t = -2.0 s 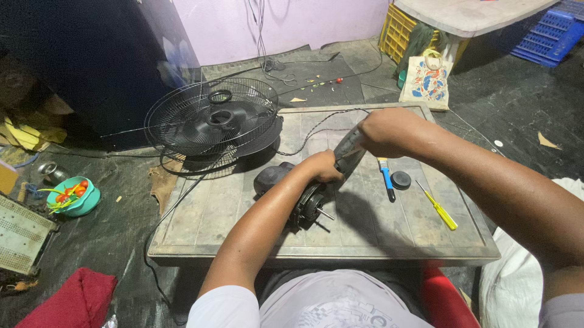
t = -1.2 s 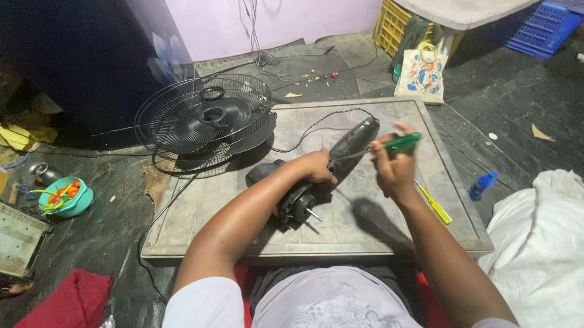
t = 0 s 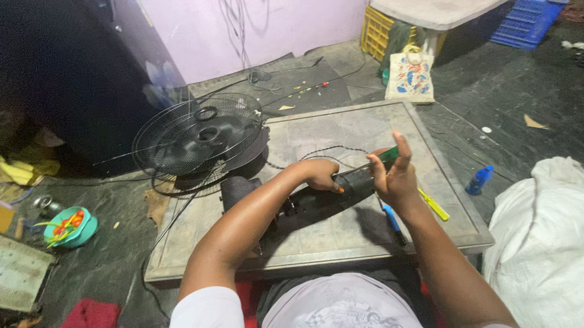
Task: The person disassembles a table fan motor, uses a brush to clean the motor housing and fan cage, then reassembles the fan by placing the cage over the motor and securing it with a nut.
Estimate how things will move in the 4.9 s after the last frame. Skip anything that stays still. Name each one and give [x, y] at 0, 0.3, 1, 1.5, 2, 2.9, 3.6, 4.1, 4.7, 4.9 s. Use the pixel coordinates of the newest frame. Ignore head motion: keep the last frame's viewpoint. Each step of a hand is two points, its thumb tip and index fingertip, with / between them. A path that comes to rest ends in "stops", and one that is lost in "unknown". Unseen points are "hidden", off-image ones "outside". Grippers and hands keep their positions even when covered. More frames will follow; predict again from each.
black fan motor with stand column: [303, 200] [308, 200] [306, 200] [306, 200] [305, 201] [303, 201] [295, 187] [295, 188] [301, 199] [302, 200]
green-handled screwdriver: [376, 161] [367, 158] [368, 158] [369, 160] [368, 162] [373, 162] [413, 181] [401, 179] [395, 170] [387, 171]
left hand: [342, 195]/[332, 176] [348, 192]/[345, 177] [348, 192]/[342, 177] [348, 191]/[342, 177] [347, 192]/[341, 178] [339, 203]/[340, 166] [330, 174]/[332, 170] [332, 175]/[331, 176] [337, 205]/[336, 171] [339, 204]/[337, 171]
right hand: [372, 159]/[397, 133] [370, 160]/[385, 132] [374, 152]/[391, 143] [387, 160]/[398, 155] [385, 163]/[393, 157] [396, 164]/[410, 157] [422, 158]/[424, 150] [409, 160]/[410, 149] [404, 159]/[417, 152] [394, 162]/[406, 156]

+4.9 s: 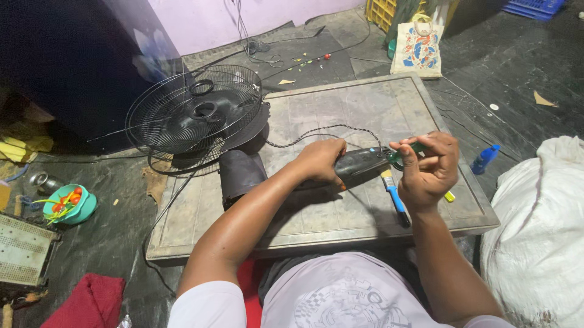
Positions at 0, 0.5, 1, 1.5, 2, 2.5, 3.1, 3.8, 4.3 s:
green-handled screwdriver: [396, 156] [380, 164] [382, 159] [378, 156] [377, 159] [380, 158] [379, 160] [371, 166] [369, 168]
right hand: [403, 146]/[418, 139] [381, 158]/[398, 152] [388, 150]/[407, 152] [395, 151]/[407, 151] [395, 152]/[409, 150] [392, 152]/[406, 149] [389, 156]/[406, 151] [412, 137]/[401, 162] [399, 145]/[394, 166]

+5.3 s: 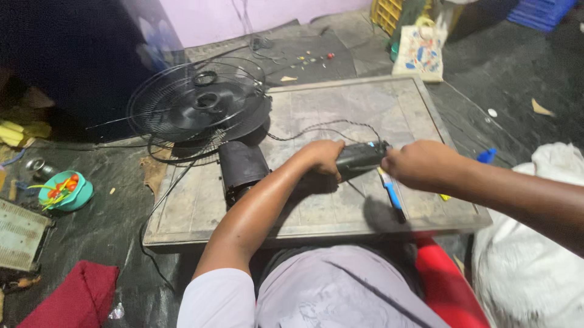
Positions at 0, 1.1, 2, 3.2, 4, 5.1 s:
black fan motor with stand column: [310, 175] [282, 170] [291, 164] [278, 166] [275, 171] [275, 172]
green-handled screwdriver: [377, 166] [387, 145] [407, 171] [428, 163] [407, 168] [412, 168]
left hand: [337, 182]/[339, 150] [371, 175]/[374, 156] [373, 176]/[379, 168] [327, 186]/[346, 151] [379, 175]/[383, 167] [376, 171]/[379, 165]
right hand: [391, 170]/[399, 168] [381, 139]/[398, 136] [389, 174]/[404, 165] [440, 166]/[449, 154] [434, 181]/[425, 156] [422, 169]/[446, 175]

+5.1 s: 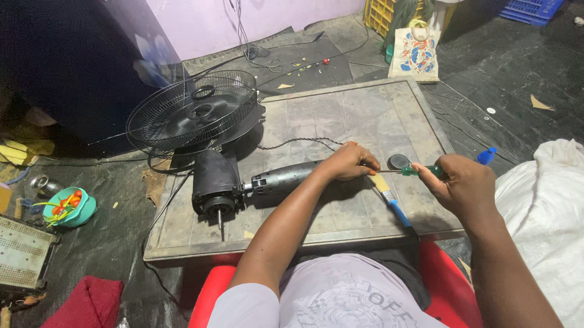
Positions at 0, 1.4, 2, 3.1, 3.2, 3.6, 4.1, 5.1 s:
green-handled screwdriver: [406, 170] [397, 171] [397, 172] [397, 168] [398, 170] [393, 165] [396, 166] [396, 169]
right hand: [417, 171]/[441, 176] [414, 177]/[427, 170] [408, 178]/[423, 172] [405, 169]/[421, 160] [406, 169]/[425, 162] [417, 168]/[421, 164] [415, 168]/[425, 165] [405, 172]/[422, 169]

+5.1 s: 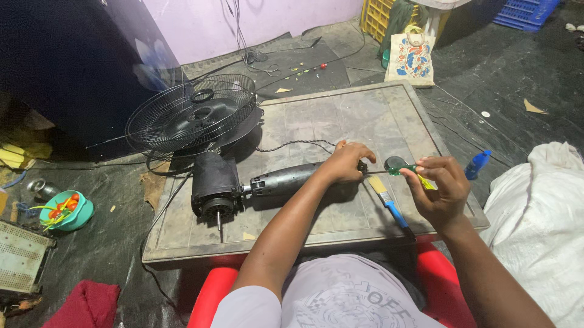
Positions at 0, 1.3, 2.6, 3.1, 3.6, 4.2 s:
green-handled screwdriver: [393, 170] [378, 134] [369, 132] stops
left hand: [359, 174]/[372, 162] [362, 159]/[370, 153] [358, 157]/[366, 154] stops
right hand: [403, 173]/[419, 170] [388, 130]/[396, 120] [377, 122]/[380, 111] [374, 120]/[381, 116] [375, 121]/[384, 116] [372, 112]/[385, 115]

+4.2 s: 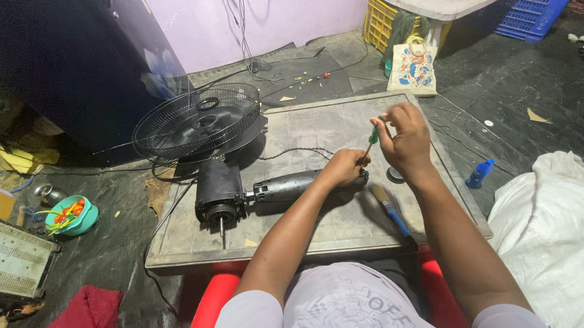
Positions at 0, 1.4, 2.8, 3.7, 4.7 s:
right hand: [373, 120]/[385, 123] [372, 121]/[385, 122] [379, 122]/[392, 125] [381, 121]/[392, 121] [388, 103]/[389, 124]

